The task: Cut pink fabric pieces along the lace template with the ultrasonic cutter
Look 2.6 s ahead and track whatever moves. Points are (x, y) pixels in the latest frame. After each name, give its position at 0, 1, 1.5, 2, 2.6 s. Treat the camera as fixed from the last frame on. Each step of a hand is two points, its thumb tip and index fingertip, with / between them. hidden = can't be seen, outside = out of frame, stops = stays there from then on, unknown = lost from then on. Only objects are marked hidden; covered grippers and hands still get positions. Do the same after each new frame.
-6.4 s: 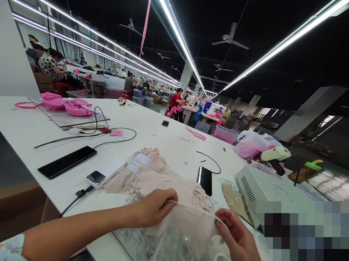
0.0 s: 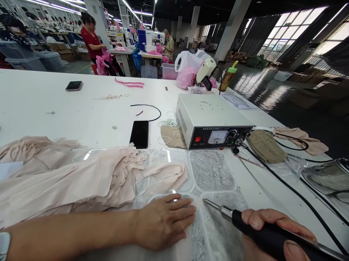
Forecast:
sheer pale pink fabric piece: (172, 248) (166, 252) (166, 255) (164, 257) (158, 241)
black handheld ultrasonic cutter: (270, 238) hidden hidden (261, 238) outside
left hand: (188, 237)/(194, 220) (187, 238)/(194, 221) (187, 238)/(193, 221) (188, 245)/(192, 225) outside/(186, 257)

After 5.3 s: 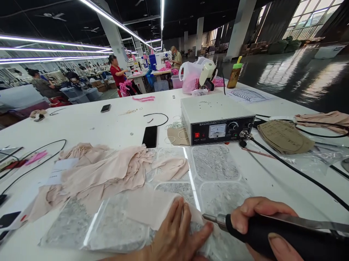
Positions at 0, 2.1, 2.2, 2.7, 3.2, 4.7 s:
sheer pale pink fabric piece: (161, 210) (154, 210) (154, 210) (155, 210) (178, 220) (170, 204)
black handheld ultrasonic cutter: hidden (227, 210) (224, 209) (234, 215) outside outside
left hand: outside/(212, 219) (206, 233)/(210, 217) (205, 232)/(210, 218) (208, 241)/(208, 219) (179, 206)/(181, 206) (202, 197)/(204, 202)

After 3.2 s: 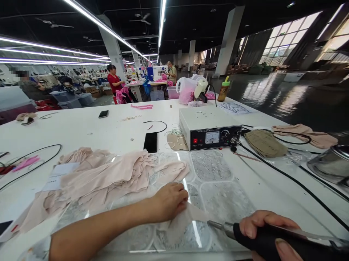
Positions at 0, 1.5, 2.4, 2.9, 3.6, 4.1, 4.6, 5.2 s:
sheer pale pink fabric piece: (183, 217) (174, 203) (176, 202) (176, 204) (178, 202) stops
black handheld ultrasonic cutter: (275, 241) outside outside (288, 250) (294, 251) (298, 248) (298, 250) (289, 242)
left hand: (183, 204)/(184, 204) (203, 195)/(205, 199) (201, 199)/(207, 206) (199, 200)/(206, 203) (200, 201)/(202, 205) (200, 201)/(201, 204) (200, 202)/(201, 207) (198, 202)/(199, 208)
right hand: (273, 230)/(267, 222) (304, 252)/(299, 243) (296, 245)/(291, 232) (296, 242)/(296, 241) (295, 238)/(290, 235) (301, 237)/(290, 232) (296, 237)/(289, 233) (292, 237)/(286, 229)

